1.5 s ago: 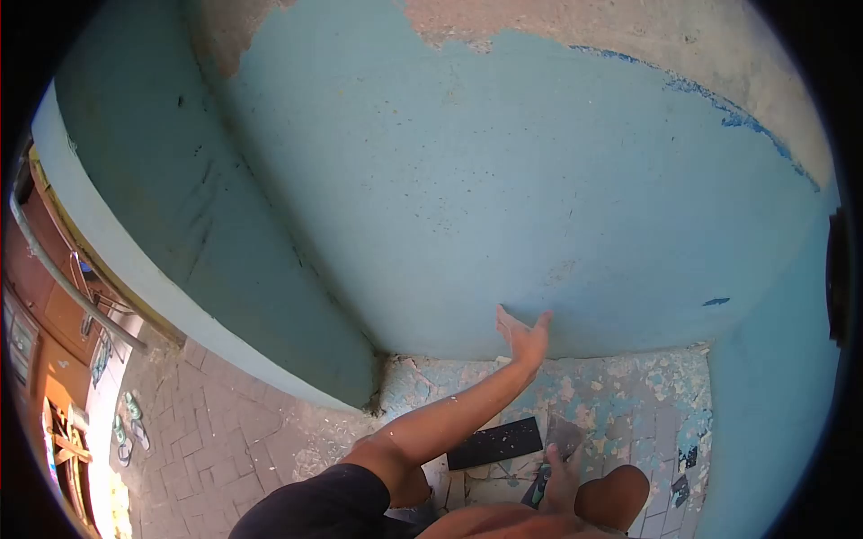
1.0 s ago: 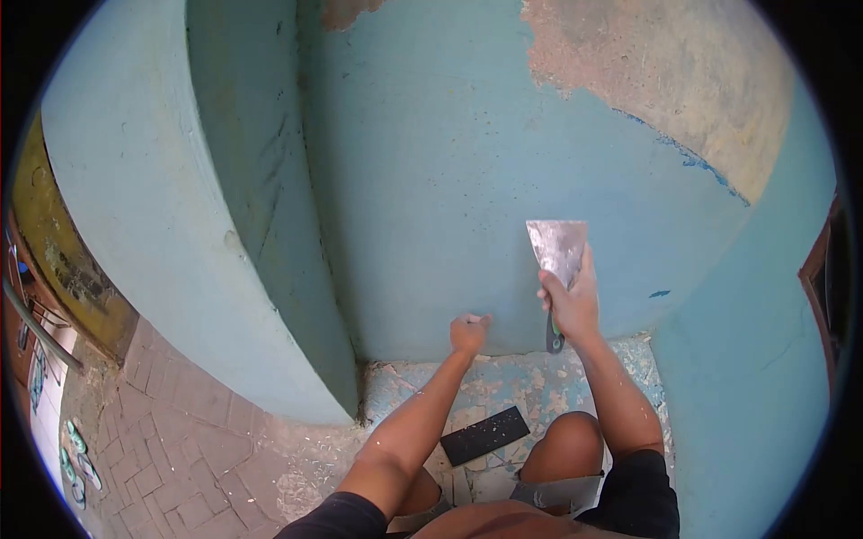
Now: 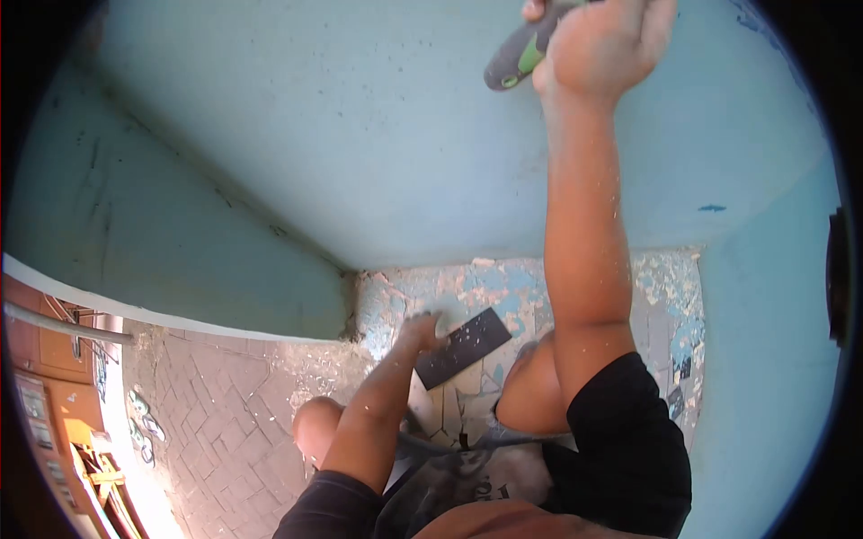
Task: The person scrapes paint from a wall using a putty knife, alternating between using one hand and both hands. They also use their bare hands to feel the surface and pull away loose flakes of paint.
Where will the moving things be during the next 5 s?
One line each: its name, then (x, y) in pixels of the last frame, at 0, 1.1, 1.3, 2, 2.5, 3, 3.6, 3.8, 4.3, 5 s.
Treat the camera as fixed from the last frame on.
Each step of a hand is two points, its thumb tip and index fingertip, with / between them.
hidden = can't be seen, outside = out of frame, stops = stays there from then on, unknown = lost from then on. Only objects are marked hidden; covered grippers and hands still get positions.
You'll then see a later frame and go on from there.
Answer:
putty knife with grey and green handle: (546, 27) (652, 43) (643, 41) outside outside outside outside outside outside outside
black rectangular board: (462, 348) (455, 360) (447, 361) (445, 374) stops
left hand: (447, 346)/(439, 315) (449, 367)/(452, 356) (449, 365)/(441, 358) (378, 126)/(403, 115) (370, 142)/(385, 100) (320, 175)/(275, 91) (278, 155)/(201, 120) (328, 147)/(244, 104) unknown
right hand: outside (681, 36)/(663, 20) (663, 33)/(654, 17) outside (277, 6)/outside (227, 5)/outside outside unknown

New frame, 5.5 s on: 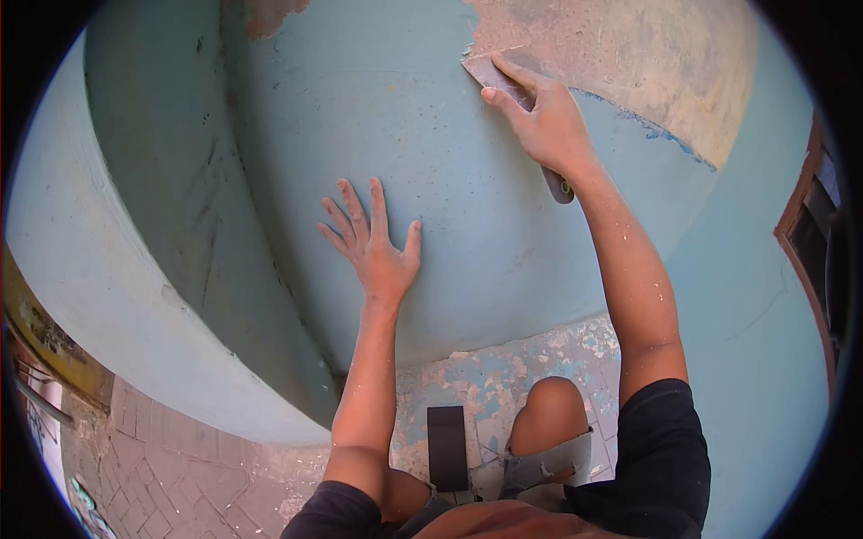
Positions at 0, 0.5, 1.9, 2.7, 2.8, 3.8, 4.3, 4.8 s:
putty knife with grey and green handle: (520, 108) (514, 113) (510, 118) (597, 175) (603, 181) (621, 199) hidden hidden
right hand: (494, 93)/(503, 56) (485, 98)/(497, 62) (481, 98)/(502, 70) (608, 163)/(590, 154) (625, 170)/(604, 159) (654, 198)/(636, 182) (647, 193)/(629, 176) (646, 187)/(623, 167)

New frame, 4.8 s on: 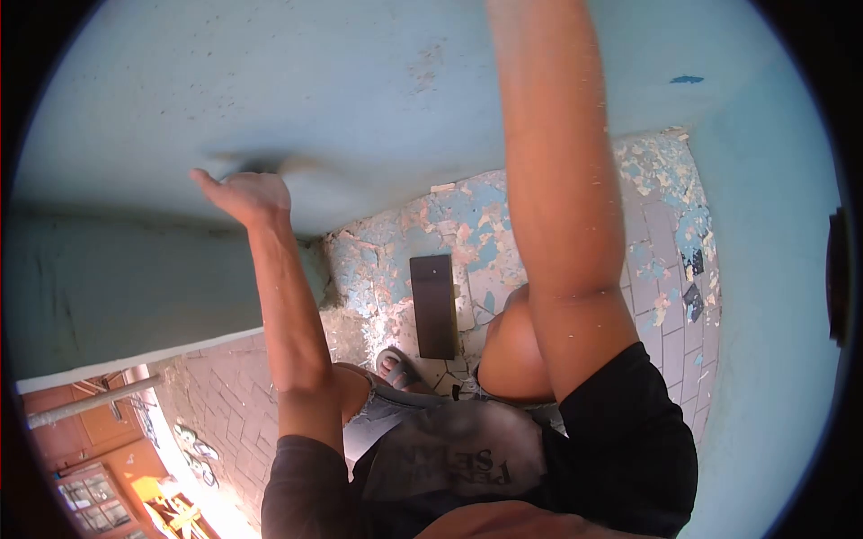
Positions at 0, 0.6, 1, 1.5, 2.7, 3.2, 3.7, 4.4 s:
putty knife with grey and green handle: hidden outside outside outside (86, 106) hidden hidden hidden
left hand: (200, 171)/(219, 146) (328, 128)/(266, 78) (265, 131)/(198, 81) unknown

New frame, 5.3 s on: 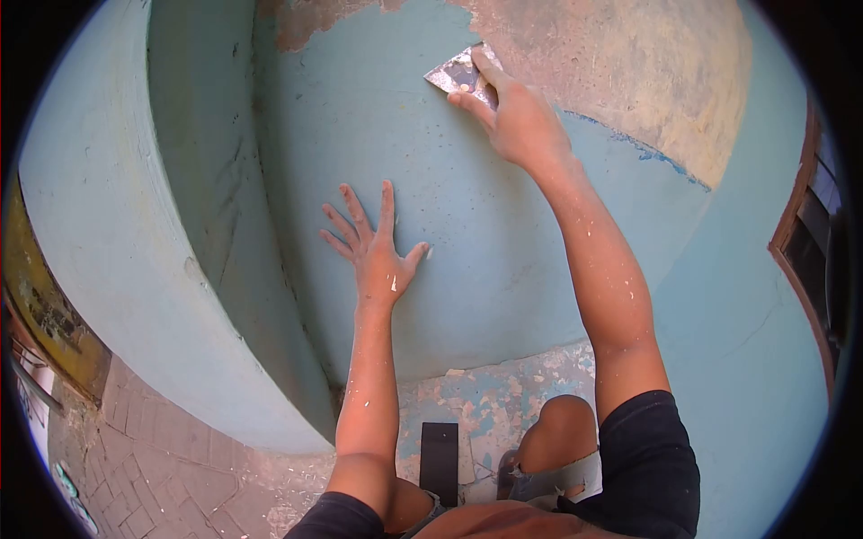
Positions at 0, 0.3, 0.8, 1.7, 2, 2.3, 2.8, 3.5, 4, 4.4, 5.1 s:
putty knife with grey and green handle: (483, 97) (485, 93) (488, 118) (468, 87) (498, 173) (548, 189) (571, 188) (566, 184) (578, 165) (566, 167) (544, 163)
right hand: (461, 105)/(486, 66) (459, 101)/(483, 60) (458, 118)/(479, 75) (437, 100)/(466, 51) (469, 170)/(506, 131) (559, 164)/(532, 178) (577, 164)/(561, 168) (568, 178)/(566, 171) (580, 169)/(563, 165) (559, 165)/(542, 181) (539, 166)/(532, 180)

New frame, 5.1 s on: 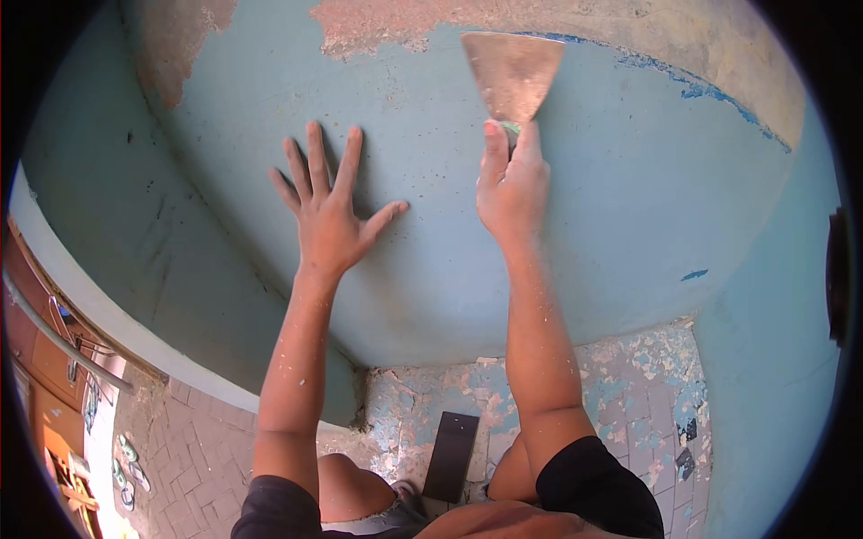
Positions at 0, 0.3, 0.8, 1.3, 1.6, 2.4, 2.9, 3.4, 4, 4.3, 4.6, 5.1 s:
putty knife with grey and green handle: (510, 117) (500, 120) (489, 147) (528, 143) (530, 119) (532, 109) (529, 109) (469, 119) (533, 112) (533, 111) (522, 111) (525, 113)
right hand: (496, 124)/(502, 144) (486, 125)/(491, 146) (480, 127)/(491, 140) (533, 106)/(555, 112) (504, 76)/(551, 98) (502, 68)/(536, 100) (502, 72)/(527, 97) (455, 90)/(476, 105) (510, 72)/(529, 96) (498, 65)/(523, 90) (487, 69)/(528, 84) (486, 68)/(520, 86)

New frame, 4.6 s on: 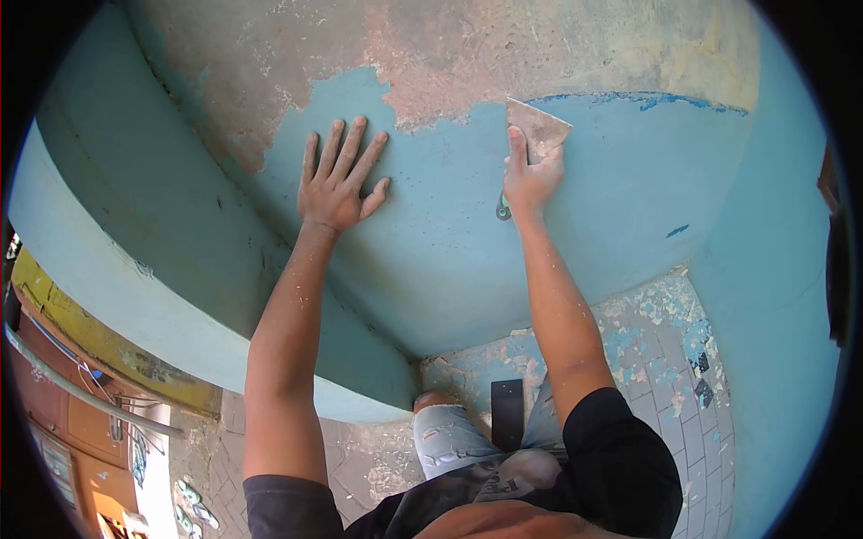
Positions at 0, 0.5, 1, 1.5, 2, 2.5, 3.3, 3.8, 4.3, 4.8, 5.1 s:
putty knife with grey and green handle: (531, 155) (534, 156) (522, 160) (531, 387) (536, 386) (528, 392) (533, 388) (538, 388) (532, 275) (448, 101) (435, 99)
left hand: (382, 177)/(384, 135) (381, 176)/(384, 135) (382, 178)/(381, 138) (367, 163)/(337, 120) (427, 83)/(364, 56) (380, 83)/(360, 65) (402, 189)/(372, 117) (402, 222)/(343, 173) (307, 117)/(264, 87) (313, 132)/(280, 95) (313, 131)/(283, 97)
right hand: (507, 130)/(532, 131) (508, 131)/(527, 134) (500, 141)/(526, 139) (526, 367)/(525, 374) (533, 367)/(533, 371) (519, 375)/(523, 379) (526, 371)/(530, 377) (535, 367)/(535, 375) (527, 260)/(525, 254) (433, 113)/(418, 73) (412, 113)/(408, 74)

